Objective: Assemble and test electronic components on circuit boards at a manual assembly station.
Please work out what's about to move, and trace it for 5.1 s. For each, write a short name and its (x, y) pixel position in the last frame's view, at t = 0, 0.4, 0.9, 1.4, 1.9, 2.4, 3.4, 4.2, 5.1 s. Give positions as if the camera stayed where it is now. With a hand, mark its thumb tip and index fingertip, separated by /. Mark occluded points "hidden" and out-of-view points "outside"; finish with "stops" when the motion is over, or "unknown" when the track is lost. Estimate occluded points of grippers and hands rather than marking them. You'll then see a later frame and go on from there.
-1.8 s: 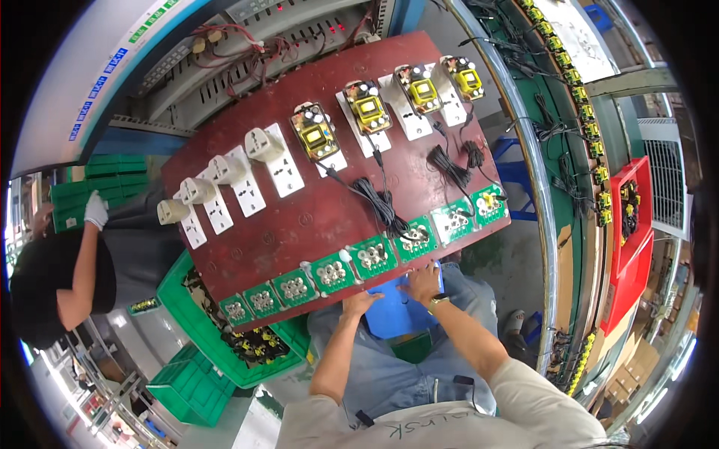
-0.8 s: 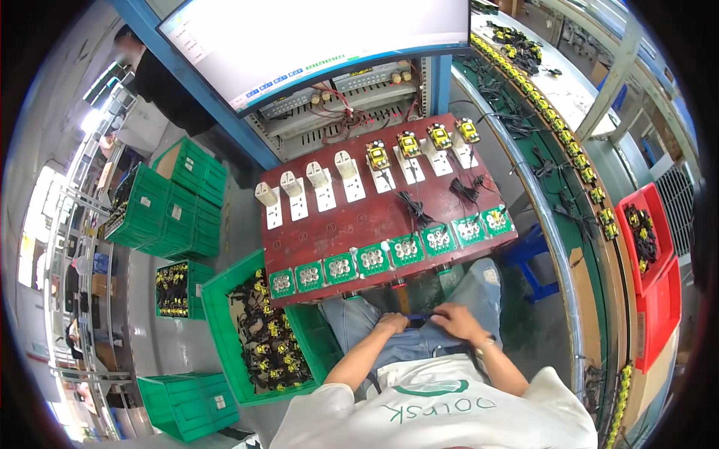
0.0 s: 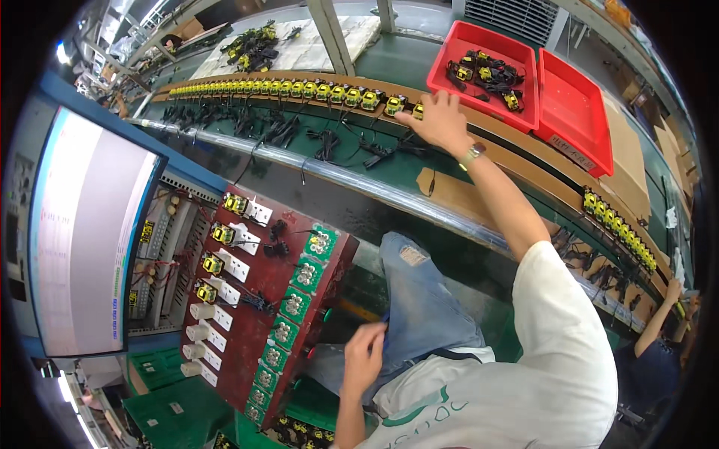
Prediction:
yellow circuit board with black cable: (353, 98) (357, 101) (424, 110) (435, 107) (231, 400) (187, 352) (183, 358) (180, 364) (177, 375)
yellow circuit board with black cable: (370, 101) (377, 104) (439, 111) (428, 121) (235, 415) (182, 347) (189, 349) (190, 355) (190, 355)
yellow circuit board with black cable: (394, 106) (449, 127) (478, 129) (485, 130) (297, 305) (184, 308) (198, 328) (193, 335) (193, 335)
yellow circuit board with black cable: (419, 111) (468, 128) (490, 134) (497, 133) (279, 333) (179, 316) (191, 322) (192, 301) (192, 310)
left hand: (380, 341)/(384, 332) (398, 113)/(381, 94) (455, 123)/(441, 102) (459, 122)/(433, 98) (245, 400)/(223, 383) (183, 339)/(184, 338) (192, 335)/(186, 343) (184, 362)/(176, 349) (184, 368)/(178, 357)
right hand: (404, 115)/(428, 98) (441, 134)/(452, 116) (465, 134)/(471, 113) (474, 137)/(472, 110) (322, 322)/(273, 298) (184, 328)/(187, 311) (208, 341)/(188, 323) (192, 299)/(200, 288) (200, 308)/(209, 303)

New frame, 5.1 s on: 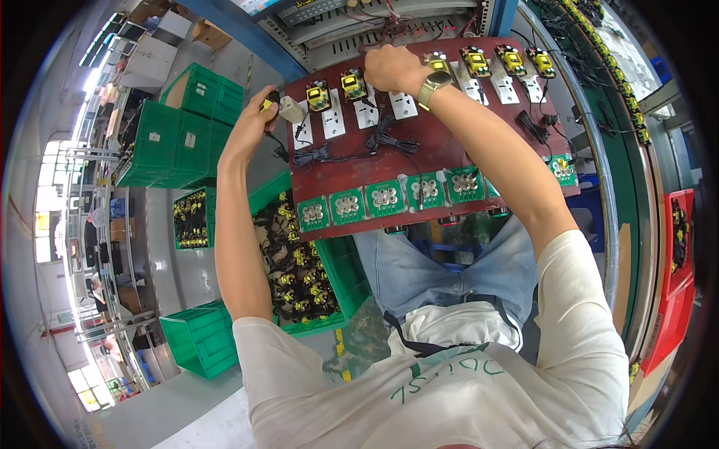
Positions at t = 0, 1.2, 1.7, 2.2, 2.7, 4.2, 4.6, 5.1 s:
yellow circuit board with black cable: (271, 102) (281, 115) stops
left hand: (277, 104)/(278, 91) (296, 182)/(296, 172) (271, 215)/(278, 198) (285, 215)/(281, 195) (300, 205)/(281, 178) (309, 207)/(306, 199) (311, 215)/(302, 209) (375, 213)/(373, 202)
right hand: (378, 73)/(388, 79) (326, 171)/(333, 167) (355, 176)/(359, 173) (362, 176)/(365, 174) (344, 188)/(347, 182) (427, 195)/(441, 199) (435, 172)/(428, 172) (433, 175)/(428, 169)

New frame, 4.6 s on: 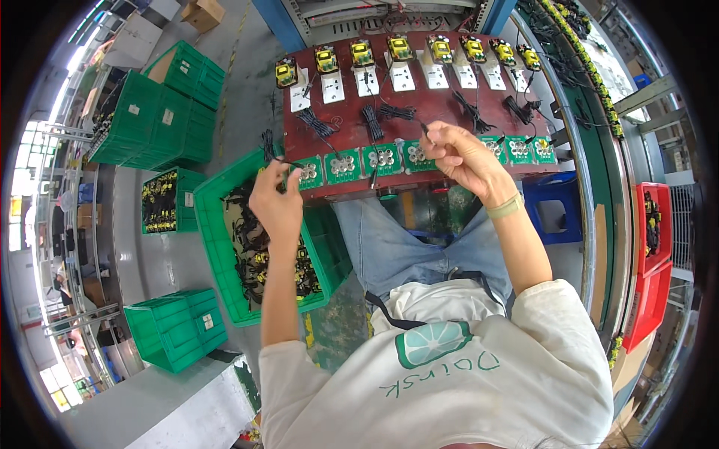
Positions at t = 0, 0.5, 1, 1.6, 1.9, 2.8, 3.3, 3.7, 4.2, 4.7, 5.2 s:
yellow circuit board with black cable: (440, 48) (440, 48) (440, 48) (440, 48) (440, 48) (440, 48) (440, 48) (440, 48) (422, 43) (434, 46) (416, 156)
yellow circuit board with black cable: (472, 48) (472, 48) (472, 48) (472, 48) (472, 48) (472, 48) (472, 48) (472, 48) (458, 48) (462, 45) (415, 133)
left hand: (300, 177)/(291, 169) (365, 179)/(363, 168) (369, 153)/(370, 143) (365, 155)/(365, 147) (383, 195)/(363, 189) (460, 148)/(451, 142) (463, 136)/(447, 139) (466, 75)/(453, 57) (471, 57)/(442, 33) (477, 52)/(453, 39) (435, 147)/(385, 120)
right hand: (432, 134)/(426, 134) (427, 141)/(422, 136) (424, 145)/(420, 134) (420, 151)/(416, 136) (456, 188)/(458, 169) (496, 149)/(500, 145) (498, 143)/(503, 138) (522, 123)/(531, 123) (532, 134)/(545, 134) (494, 51)/(513, 54) (501, 19)/(526, 32)

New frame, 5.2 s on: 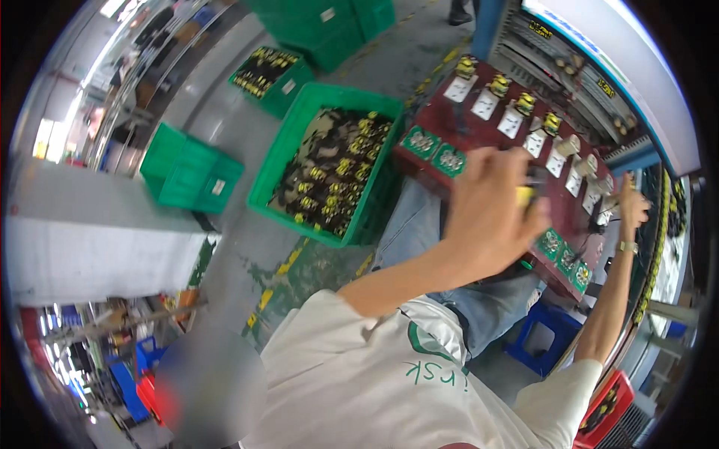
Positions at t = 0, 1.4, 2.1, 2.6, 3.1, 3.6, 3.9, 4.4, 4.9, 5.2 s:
yellow circuit board with black cable: (521, 195) (312, 127) (311, 144) (306, 136) (306, 136) (306, 136) (306, 136) (306, 136) hidden hidden
yellow circuit board with black cable: (532, 182) (316, 123) (313, 132) (313, 127) (313, 127) (313, 127) (313, 127) (313, 127) hidden hidden
yellow circuit board with black cable: hidden hidden hidden (307, 189) (308, 192) (299, 189) (259, 175) (264, 160) (300, 152) (299, 157)
yellow circuit board with black cable: hidden hidden hidden (319, 179) (326, 176) (322, 178) (297, 171) (310, 119) (308, 140) (310, 144)
yellow circuit board with black cable: hidden hidden hidden hidden hidden (294, 198) (294, 198) (294, 198) (302, 210) (305, 216)
left hand: (535, 201)/(522, 159) (318, 120)/(312, 130) (319, 145)/(306, 144) (300, 192)/(304, 180) (312, 200)/(314, 188) (306, 195)/(303, 183) (270, 179)/(260, 175) (263, 161)/(261, 160) (301, 148)/(304, 164) (304, 151)/(305, 166)
right hand: (626, 170)/(634, 195) (318, 115)/(333, 107) (318, 127)/(321, 115) (315, 143)/(320, 142) (331, 181)/(330, 170) (329, 185)/(329, 172) (306, 182)/(302, 168) (319, 131)/(315, 105) (312, 140)/(311, 138) (313, 145)/(313, 141)

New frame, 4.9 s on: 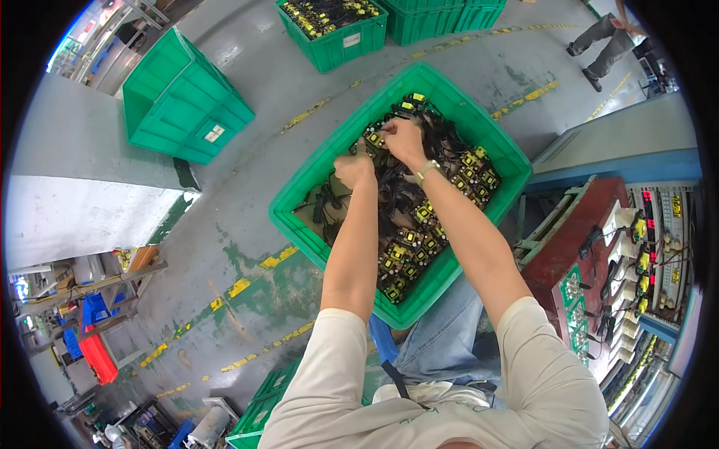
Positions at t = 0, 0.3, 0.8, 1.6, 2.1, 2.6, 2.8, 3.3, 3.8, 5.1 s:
yellow circuit board with black cable: (352, 252) (346, 252) (339, 251) (325, 237) (321, 181) (329, 184) hidden hidden hidden hidden
yellow circuit board with black cable: hidden hidden (358, 243) (361, 207) (381, 166) (352, 168) hidden hidden hidden hidden
left hand: (360, 140)/(354, 161) (360, 144)/(352, 164) (334, 249)/(337, 242) (325, 247)/(322, 209) (307, 184)/(307, 180) (331, 174)/(329, 185) (333, 174)/(324, 181) (504, 178)/(508, 160) (568, 427)/(571, 427) (570, 427)/(580, 426)
right hand: (381, 137)/(380, 133) (378, 144)/(379, 137) (366, 226)/(372, 220) (374, 198)/(344, 178) (396, 158)/(386, 173) (353, 163)/(355, 174) (347, 168)/(349, 172) (470, 343)/(463, 336) (591, 414)/(584, 425) (562, 438)/(561, 448)

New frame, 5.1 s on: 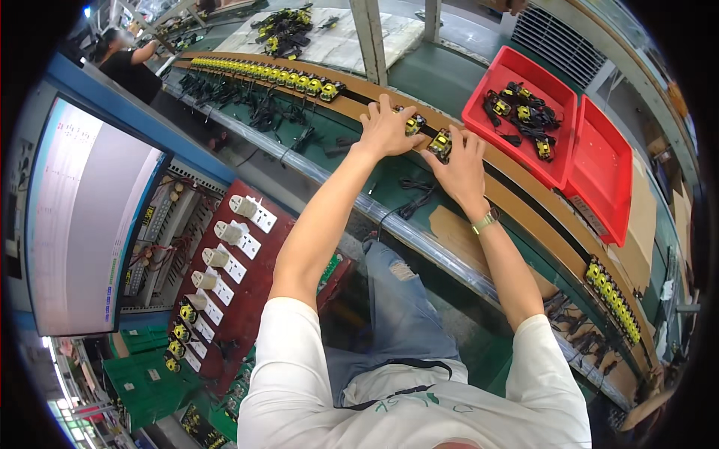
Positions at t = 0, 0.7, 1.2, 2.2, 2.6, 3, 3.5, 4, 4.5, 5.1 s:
yellow circuit board with black cable: (393, 116) (425, 91) (239, 277) (192, 268) (197, 270) (189, 284) (197, 285) (192, 279) (202, 282) (195, 280)
yellow circuit board with black cable: (412, 123) (411, 111) (234, 306) (196, 263) (201, 264) stops
yellow circuit board with black cable: (440, 144) (477, 147) (306, 195) (217, 220) (215, 216) (222, 231) stops
yellow circuit board with black cable: (461, 150) (487, 158) (331, 188) (228, 204) (224, 201) (233, 212) (236, 192) (238, 197) stops
left hand: (410, 134)/(404, 108) (446, 131)/(423, 96) (251, 289)/(235, 272) (202, 253)/(197, 256) (215, 249)/(205, 257) (187, 276)/(188, 275) (190, 278)/(194, 270) (184, 277)/(190, 267) (191, 274)/(198, 267) (198, 272)/(186, 269)
right hand: (427, 149)/(450, 126) (458, 157)/(473, 134) (324, 218)/(298, 190) (221, 237)/(207, 218) (222, 231)/(216, 215) (227, 237)/(211, 219) (224, 197)/(223, 193) (229, 207)/(239, 200) stops

